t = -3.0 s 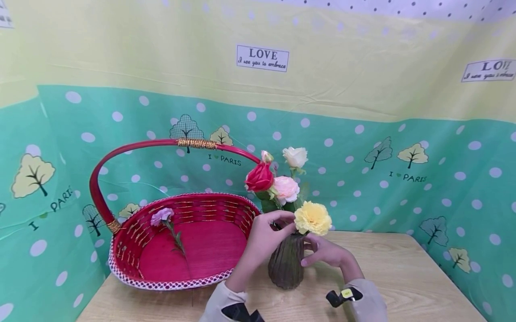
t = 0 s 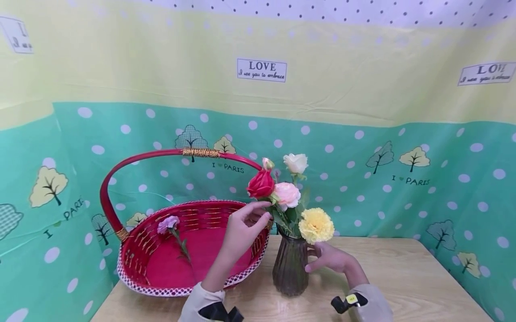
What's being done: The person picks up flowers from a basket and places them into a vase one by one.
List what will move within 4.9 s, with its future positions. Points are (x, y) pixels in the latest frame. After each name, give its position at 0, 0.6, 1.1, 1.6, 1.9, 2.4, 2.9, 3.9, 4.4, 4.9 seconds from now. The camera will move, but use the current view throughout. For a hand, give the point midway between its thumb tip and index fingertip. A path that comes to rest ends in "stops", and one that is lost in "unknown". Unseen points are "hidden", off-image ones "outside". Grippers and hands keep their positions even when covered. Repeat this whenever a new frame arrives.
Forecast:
purple carnation: (173, 231) (173, 231) (173, 231) (173, 231) (173, 231) (173, 231) (173, 231) (173, 226) (176, 224) (182, 221)
left hand: (268, 211) (242, 193) (217, 201) (199, 225) (189, 234) (187, 249) (187, 257) (188, 261) stops

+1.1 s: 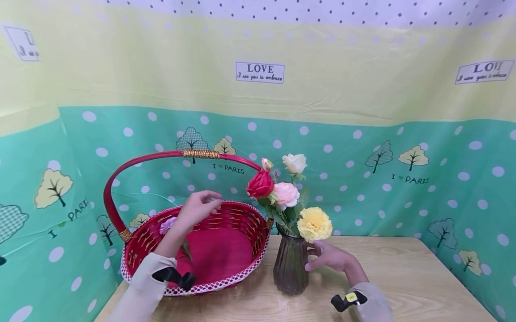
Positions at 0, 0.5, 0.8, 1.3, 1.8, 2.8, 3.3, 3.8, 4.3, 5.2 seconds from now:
purple carnation: (169, 227) (169, 227) (169, 227) (169, 227) (169, 227) (174, 225) (177, 224) (182, 221) (195, 219) (227, 205)
left hand: (218, 201) (200, 225) (191, 234) (188, 248) (189, 257) (190, 261) (192, 265) (193, 262) (197, 259) (206, 252)

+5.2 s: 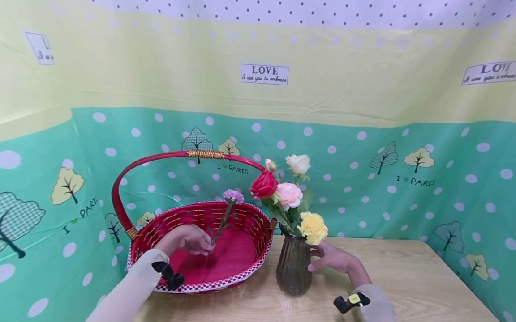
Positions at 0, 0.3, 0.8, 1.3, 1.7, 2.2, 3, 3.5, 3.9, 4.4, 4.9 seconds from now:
purple carnation: (231, 204) (232, 198) (237, 190) (229, 183) (229, 183) (224, 179) (212, 173) (194, 167) (184, 176) (187, 183) (190, 179)
left hand: (209, 251) (210, 245) (214, 237) (215, 235) (223, 231) (232, 222) (235, 213) (235, 208) (229, 201) (232, 200) (242, 200)

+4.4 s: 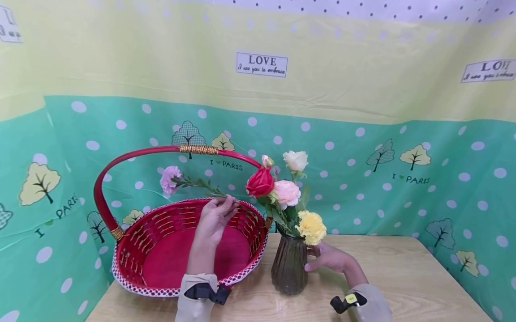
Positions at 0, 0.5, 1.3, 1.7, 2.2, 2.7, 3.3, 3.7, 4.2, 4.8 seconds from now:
purple carnation: (178, 181) (181, 177) (203, 176) (209, 182) (206, 183) (208, 176) (218, 169) (221, 165) (219, 167) (213, 171)
left hand: (226, 199) (237, 199) (259, 206) (263, 211) (263, 210) (264, 207) (264, 208) (262, 204) (259, 202) (258, 201)

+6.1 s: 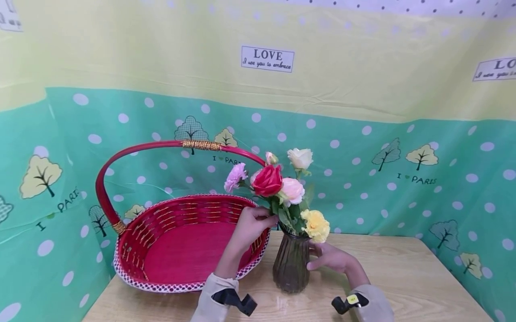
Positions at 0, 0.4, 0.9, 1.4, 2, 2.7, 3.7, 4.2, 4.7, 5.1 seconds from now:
purple carnation: (241, 182) (242, 177) (232, 171) (225, 175) (231, 181) (227, 183) (234, 187) (238, 193) (243, 190) (243, 190)
left hand: (276, 220) (273, 210) (260, 199) (250, 198) (257, 201) (248, 195) (251, 202) (264, 211) (271, 215) (273, 218)

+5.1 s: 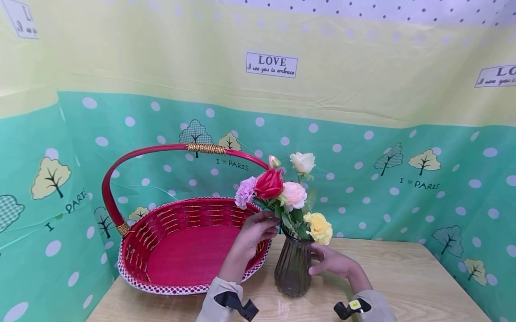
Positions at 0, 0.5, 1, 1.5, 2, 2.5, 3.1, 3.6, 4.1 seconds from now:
left hand: (276, 221) (275, 220) (273, 219) (270, 216) (259, 214) (240, 214) (271, 262) (276, 287) (276, 292)
right hand: (302, 262) (302, 262) (302, 262) (305, 259) (324, 227) (344, 207) (300, 275) (288, 299) (288, 300)

